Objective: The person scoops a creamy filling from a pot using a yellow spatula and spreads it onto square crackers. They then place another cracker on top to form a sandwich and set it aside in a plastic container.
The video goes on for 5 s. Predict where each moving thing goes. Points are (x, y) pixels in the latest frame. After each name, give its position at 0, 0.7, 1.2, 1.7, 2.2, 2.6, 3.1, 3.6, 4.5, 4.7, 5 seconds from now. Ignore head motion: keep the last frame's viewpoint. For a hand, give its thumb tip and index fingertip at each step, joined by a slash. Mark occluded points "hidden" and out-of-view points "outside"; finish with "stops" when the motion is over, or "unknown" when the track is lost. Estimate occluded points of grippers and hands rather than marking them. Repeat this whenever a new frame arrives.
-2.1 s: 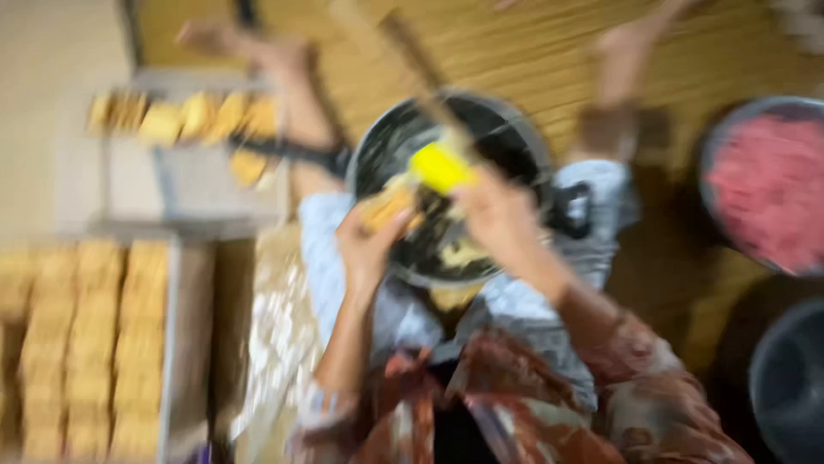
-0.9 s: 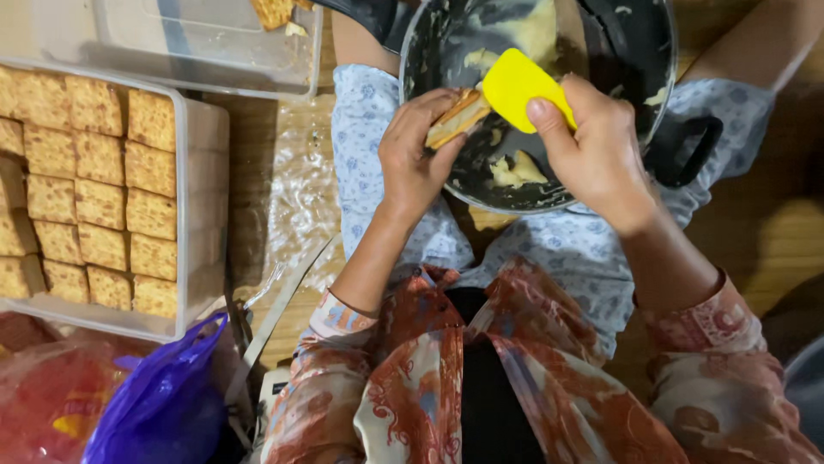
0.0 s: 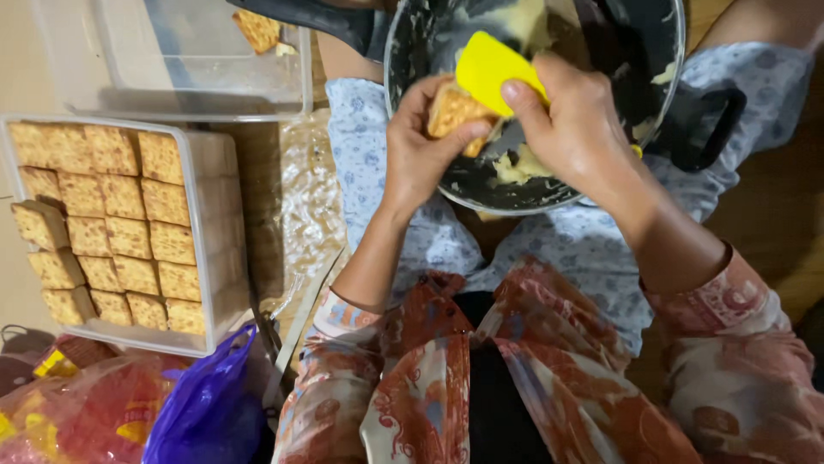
yellow spatula: (497, 73) (508, 107) (506, 107) (520, 92) (494, 118) (523, 95) (507, 85) (455, 133) (500, 88) (492, 96) (501, 89)
square cracker sandwich with filling: (460, 116) (456, 129) (455, 132) (465, 114) (453, 132) (467, 124) (457, 116) (440, 122) (445, 120) stops
left hand: (483, 131)/(454, 83) (480, 135)/(457, 112) (480, 137)/(455, 115) (488, 123)/(462, 94) (483, 130)/(465, 103) (490, 134)/(466, 109) (489, 138)/(454, 90) (469, 117)/(443, 103) (474, 126)/(446, 101) (473, 124)/(445, 99) (482, 124)/(449, 97)
right hand: (514, 90)/(536, 98) (518, 121)/(541, 123) (520, 120)/(539, 117) (533, 108)/(552, 111) (510, 130)/(523, 130) (534, 107)/(554, 112) (519, 102)/(534, 106) (475, 150)/(493, 128) (512, 105)/(529, 103) (504, 115)/(522, 116) (516, 103)/(531, 102)

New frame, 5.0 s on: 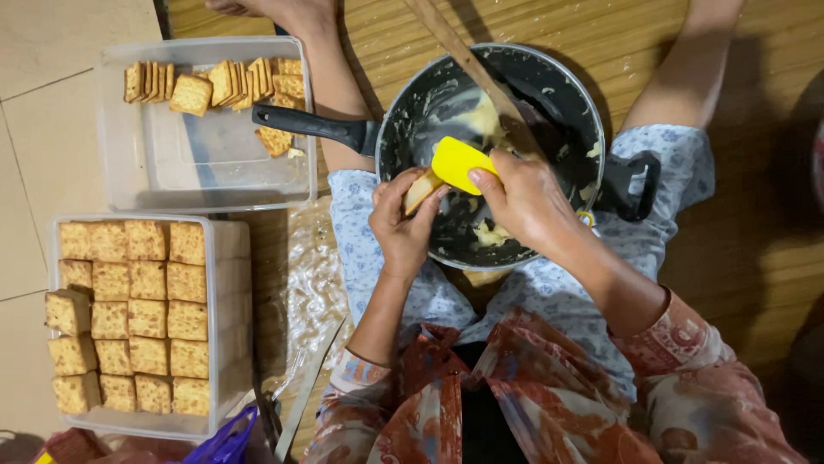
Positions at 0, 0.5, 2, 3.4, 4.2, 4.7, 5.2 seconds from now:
yellow spatula: (462, 165) (472, 152) (458, 155) (448, 172) (445, 178) (463, 160) (458, 159)
left hand: (450, 191)/(422, 173) (441, 177)/(416, 166) (446, 198)/(432, 181) (431, 191)/(409, 177) stops
right hand: (474, 174)/(487, 173) (480, 160)/(496, 165) (452, 200)/(462, 126) (460, 185)/(476, 178) (456, 188)/(472, 190) (475, 168)/(492, 172) (472, 169)/(479, 166)

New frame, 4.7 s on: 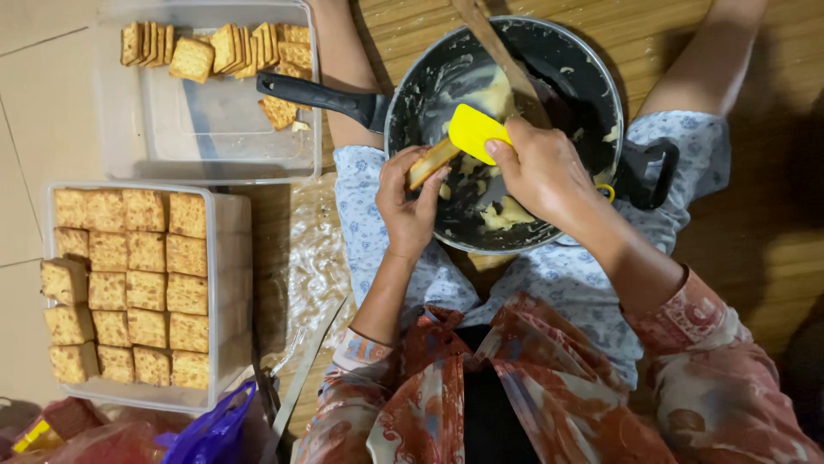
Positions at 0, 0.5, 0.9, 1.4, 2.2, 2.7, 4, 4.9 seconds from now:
yellow spatula: (480, 135) (475, 134) (483, 124) (471, 139) (469, 147) (475, 141) (474, 138) (452, 160)
square cracker sandwich with filling: (433, 161) (430, 160) (428, 151) (430, 166) (428, 166) (430, 163) (420, 158) (420, 176)
left hand: (445, 167)/(423, 154) (446, 164)/(424, 151) (443, 158)/(415, 138) (457, 173)/(433, 151) (452, 169)/(428, 153) (450, 169)/(425, 152) (440, 163)/(415, 148) (444, 169)/(427, 157)
right hand: (493, 144)/(510, 150) (490, 146)/(496, 143) (493, 134)/(510, 142) (481, 152)/(497, 156) (480, 165)/(491, 160) (487, 152)/(502, 156) (485, 149)/(498, 148) (466, 169)/(480, 163)

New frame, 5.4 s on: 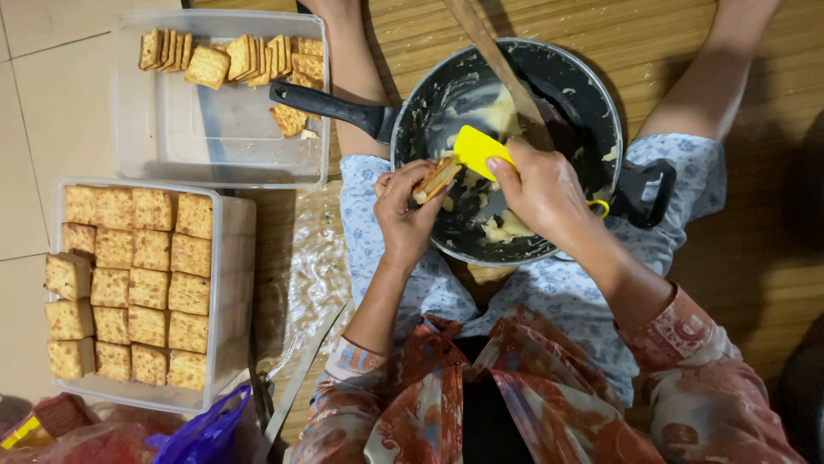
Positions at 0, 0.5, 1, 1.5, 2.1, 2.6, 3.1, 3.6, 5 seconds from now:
yellow spatula: (483, 153) (477, 155) (474, 161) (505, 153) (440, 188) (509, 174) (462, 175) (464, 174) (481, 174)
square cracker sandwich with filling: (436, 179) (440, 178) (436, 177) (424, 177) (425, 186) (431, 181) (424, 191) (429, 190) (429, 209)
left hand: (454, 183)/(436, 171) (460, 188)/(428, 155) (454, 185)/(437, 161) (444, 182)/(418, 165) (447, 182)/(431, 174) (452, 185)/(427, 170) (452, 198)/(429, 177) (452, 193)/(431, 174) (439, 210)/(426, 196)
right hand: (491, 166)/(507, 168) (485, 164)/(500, 169) (483, 170)/(496, 169) (516, 160)/(526, 159) (455, 202)/(470, 200) (515, 182)/(526, 183) (472, 184)/(485, 175) (477, 185)/(488, 183) (454, 220)/(482, 165)

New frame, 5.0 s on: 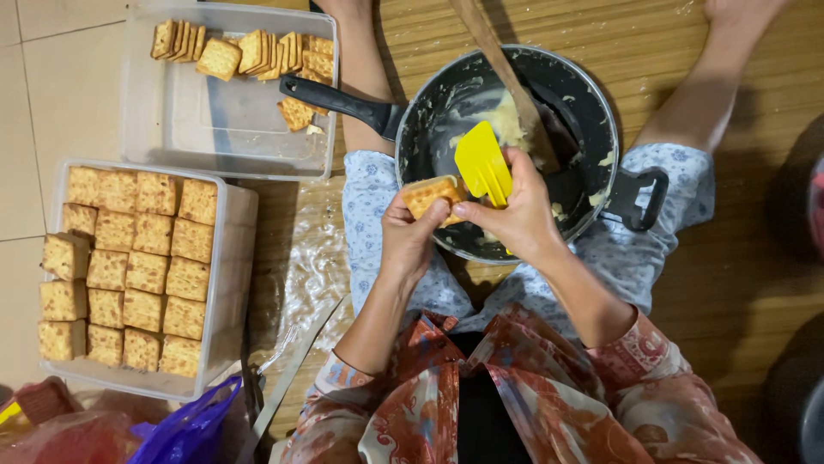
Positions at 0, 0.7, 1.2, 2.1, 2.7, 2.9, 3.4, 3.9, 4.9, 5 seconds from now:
yellow spatula: (487, 168) (463, 180) (492, 154) (468, 165) (514, 154) (475, 178) (463, 180) (460, 196) (471, 217) (472, 213)
square cracker sandwich with filling: (434, 200) (425, 196) (413, 177) (424, 184) (396, 191) (400, 201) (410, 202) (410, 228) stops
left hand: (444, 201)/(431, 188) (443, 192)/(427, 181) (437, 185)/(408, 165) (441, 190)/(420, 172) (379, 184)/(398, 188) (381, 196)/(398, 202) (398, 206)/(403, 205) (411, 238)/(401, 208) (414, 230)/(407, 204) (416, 229)/(409, 202)
right hand: (459, 210)/(487, 159) (474, 196)/(495, 200) (499, 166)/(512, 169) (478, 176)/(494, 176) (505, 168)/(515, 170) (450, 215)/(469, 184) (431, 210)/(454, 191) (465, 209)/(470, 212) (482, 236)/(494, 227) (483, 229)/(495, 222)

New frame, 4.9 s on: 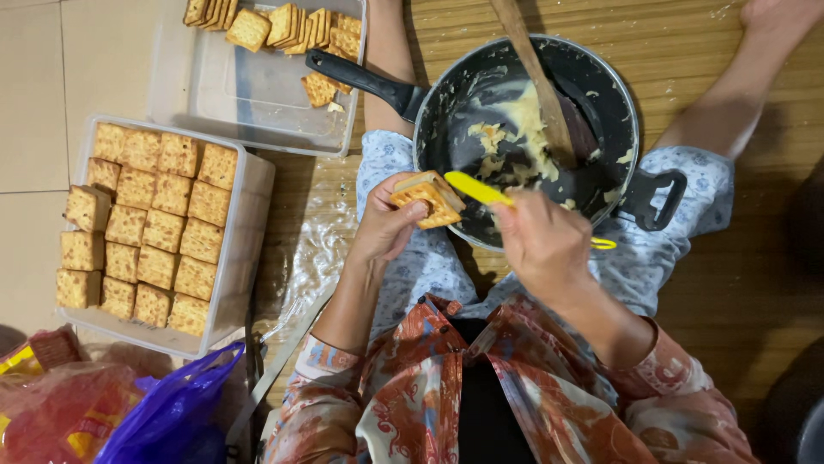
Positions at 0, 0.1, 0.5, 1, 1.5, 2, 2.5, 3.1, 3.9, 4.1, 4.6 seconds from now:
yellow spatula: (487, 193) (488, 189) (482, 192) (492, 175) (490, 176) (488, 179) (501, 171) (474, 174) (458, 174) (451, 181) (471, 181)
square cracker sandwich with filling: (427, 200) (427, 201) (426, 198) (427, 190) (428, 190) (429, 190) (430, 183) (423, 194) (394, 177) (404, 187) (422, 216)
left hand: (428, 206)/(423, 180) (430, 204)/(425, 178) (426, 204)/(421, 179) (447, 202)/(429, 176) (450, 201)/(432, 176) (450, 196)/(431, 176) (433, 195)/(411, 168) (428, 191)/(420, 176) (387, 175)/(397, 172) (406, 192)/(408, 181) (443, 236)/(423, 201)
right hand: (496, 212)/(508, 206) (498, 205)/(510, 201) (491, 209)/(506, 211) (499, 183)/(516, 196) (498, 183)/(515, 196) (498, 190)/(515, 203) (511, 182)/(529, 190) (480, 186)/(495, 196) (441, 192)/(451, 182) (421, 219)/(445, 192) (447, 235)/(466, 181)

